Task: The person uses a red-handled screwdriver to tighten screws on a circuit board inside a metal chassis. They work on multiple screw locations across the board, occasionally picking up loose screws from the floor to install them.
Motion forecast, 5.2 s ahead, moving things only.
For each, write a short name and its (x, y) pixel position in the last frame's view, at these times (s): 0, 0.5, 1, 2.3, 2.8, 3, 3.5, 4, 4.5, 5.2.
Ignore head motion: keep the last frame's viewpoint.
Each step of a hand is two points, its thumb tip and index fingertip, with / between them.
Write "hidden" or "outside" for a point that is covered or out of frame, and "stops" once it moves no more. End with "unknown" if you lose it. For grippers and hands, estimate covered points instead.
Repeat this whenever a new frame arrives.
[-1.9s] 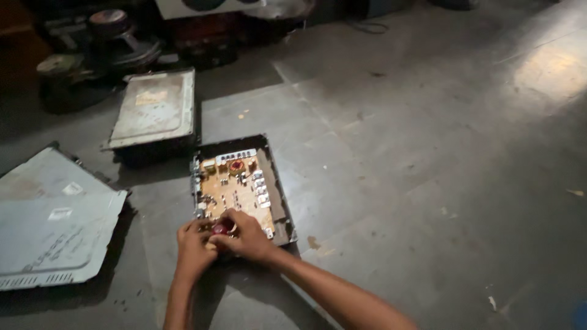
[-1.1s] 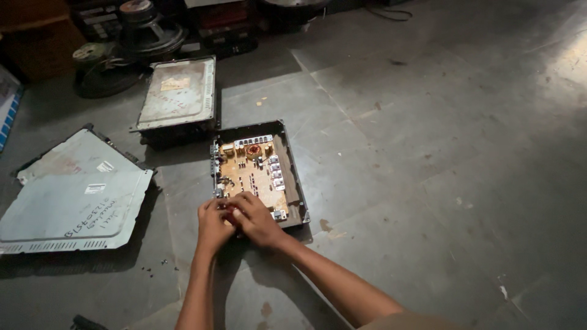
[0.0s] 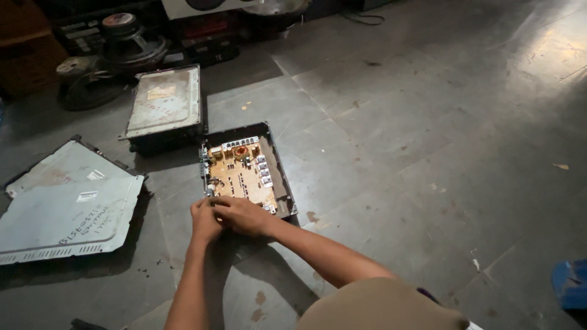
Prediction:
left hand: (227, 220)/(221, 203) (227, 220)/(227, 211) (229, 219)/(227, 211) (228, 226)/(220, 214) (223, 232)/(219, 224) (224, 233)/(221, 225) (227, 219)/(221, 216) (230, 225)/(225, 219) (230, 223)/(223, 210) (232, 221)/(223, 203)
right hand: (223, 220)/(216, 212) (218, 218)/(219, 202) (222, 220)/(222, 205) (215, 224)/(197, 215) (237, 202)/(224, 196) (231, 209)/(227, 199) (225, 215)/(224, 217) (222, 217)/(230, 212) (217, 217)/(229, 212) (225, 215)/(221, 210)

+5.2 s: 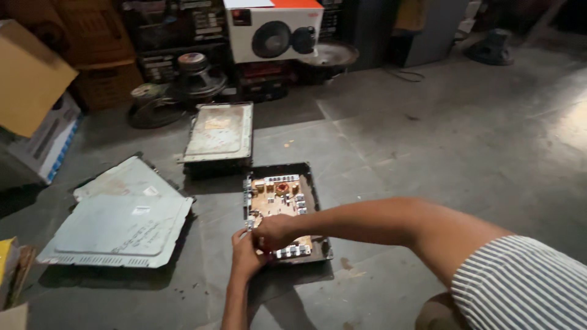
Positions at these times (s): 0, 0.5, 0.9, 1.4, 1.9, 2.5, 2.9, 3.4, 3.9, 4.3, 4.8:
red-handled screwdriver: (264, 248) (261, 244) (264, 246) (268, 247) (266, 249) (267, 246) (265, 245) (277, 231) hidden hidden hidden
left hand: (267, 256)/(262, 237) (267, 258)/(262, 240) (267, 258)/(262, 248) (270, 257)/(266, 247) (267, 250)/(260, 250) (267, 253)/(262, 249) (266, 254)/(263, 250) (265, 261)/(262, 260) (268, 266)/(261, 261) (269, 265)/(264, 260) (267, 263)/(260, 254)
right hand: (266, 250)/(261, 244) (263, 250)/(262, 240) (262, 250)/(267, 244) (262, 247)/(272, 241) (268, 252)/(280, 247) (261, 248)/(272, 236) (262, 246)/(263, 237) (277, 231)/(272, 222) (297, 228)/(290, 220) (291, 228)/(285, 224) (298, 229)/(292, 219)

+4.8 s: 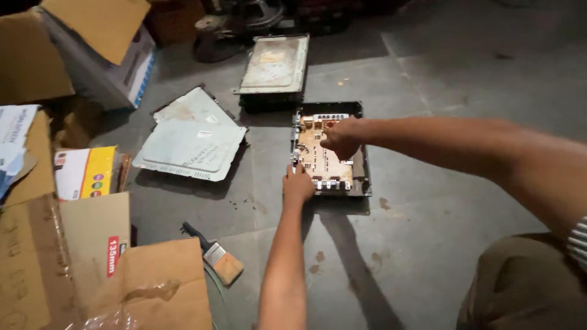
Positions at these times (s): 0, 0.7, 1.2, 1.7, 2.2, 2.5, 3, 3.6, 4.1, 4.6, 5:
red-handled screwdriver: hidden (352, 156) (346, 157) (342, 162) (330, 175) (329, 176) (326, 175) (334, 175) stops
left hand: (313, 184)/(307, 176) (317, 184)/(312, 179) (257, 206)/(250, 206) (288, 169)/(281, 164) (327, 183)/(329, 173) (327, 181)/(329, 171) (327, 185)/(333, 177) (326, 182)/(331, 174) (336, 176)/(332, 170) (331, 177)/(330, 172) (329, 179)/(330, 170)
right hand: (345, 154)/(340, 145) (353, 149)/(348, 143) (350, 149)/(345, 143) (341, 165)/(340, 152) (330, 180)/(333, 163) (328, 177)/(332, 164) (323, 179)/(327, 164) (324, 175)/(339, 180) (337, 181)/(344, 175) (334, 175)/(336, 173) (326, 180)/(339, 175)

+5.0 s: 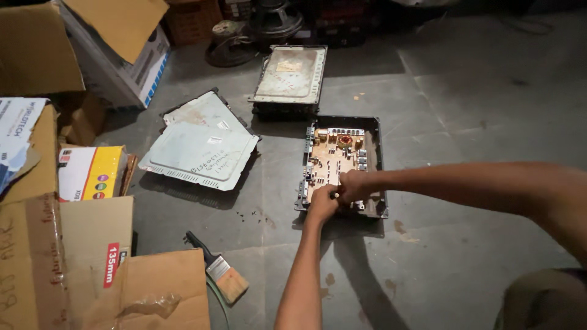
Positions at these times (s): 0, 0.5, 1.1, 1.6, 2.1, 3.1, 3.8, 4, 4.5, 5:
right hand: (337, 197)/(350, 194) (340, 198)/(351, 199) (345, 199)/(335, 189) (339, 192)/(350, 192) (339, 193)/(336, 181) (331, 198)/(346, 197) (333, 198)/(349, 187) (338, 202)/(353, 190) (341, 195)/(353, 185) (338, 194)/(356, 191)

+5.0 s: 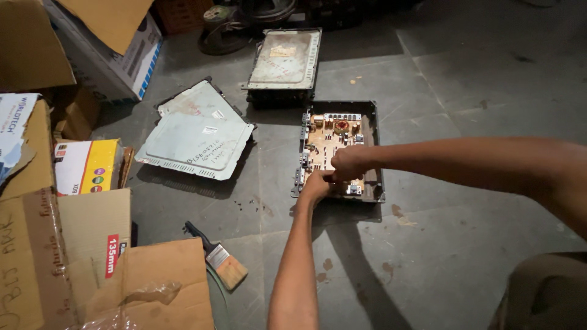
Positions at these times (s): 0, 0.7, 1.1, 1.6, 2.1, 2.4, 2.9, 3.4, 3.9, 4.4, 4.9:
right hand: (334, 179)/(352, 175) (332, 183)/(350, 175) (333, 184)/(353, 173) (332, 179)/(349, 172) (330, 180)/(347, 168) (333, 179)/(339, 170) (332, 178)/(350, 175) (337, 183)/(354, 176) (337, 180)/(350, 171) (342, 188)/(352, 171) (333, 182)/(353, 177)

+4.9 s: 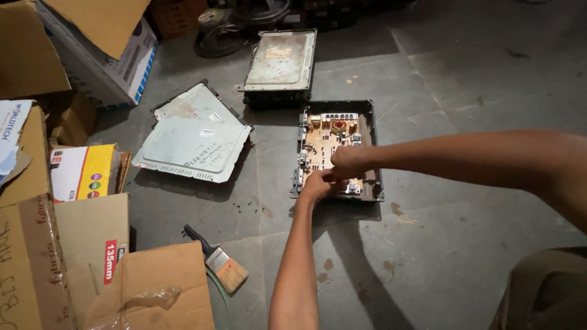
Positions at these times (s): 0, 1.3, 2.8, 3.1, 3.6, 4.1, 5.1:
left hand: (345, 185)/(342, 178) (341, 186)/(342, 177) (334, 184)/(342, 173) (331, 184)/(336, 170) (335, 184)/(336, 179) (331, 188)/(335, 179) (340, 187)/(339, 180)
right hand: (330, 183)/(350, 177) (332, 184)/(353, 174) (333, 183)/(338, 171) (332, 182)/(344, 170) (328, 187)/(329, 176) (329, 187)/(333, 173) (332, 181)/(341, 177)

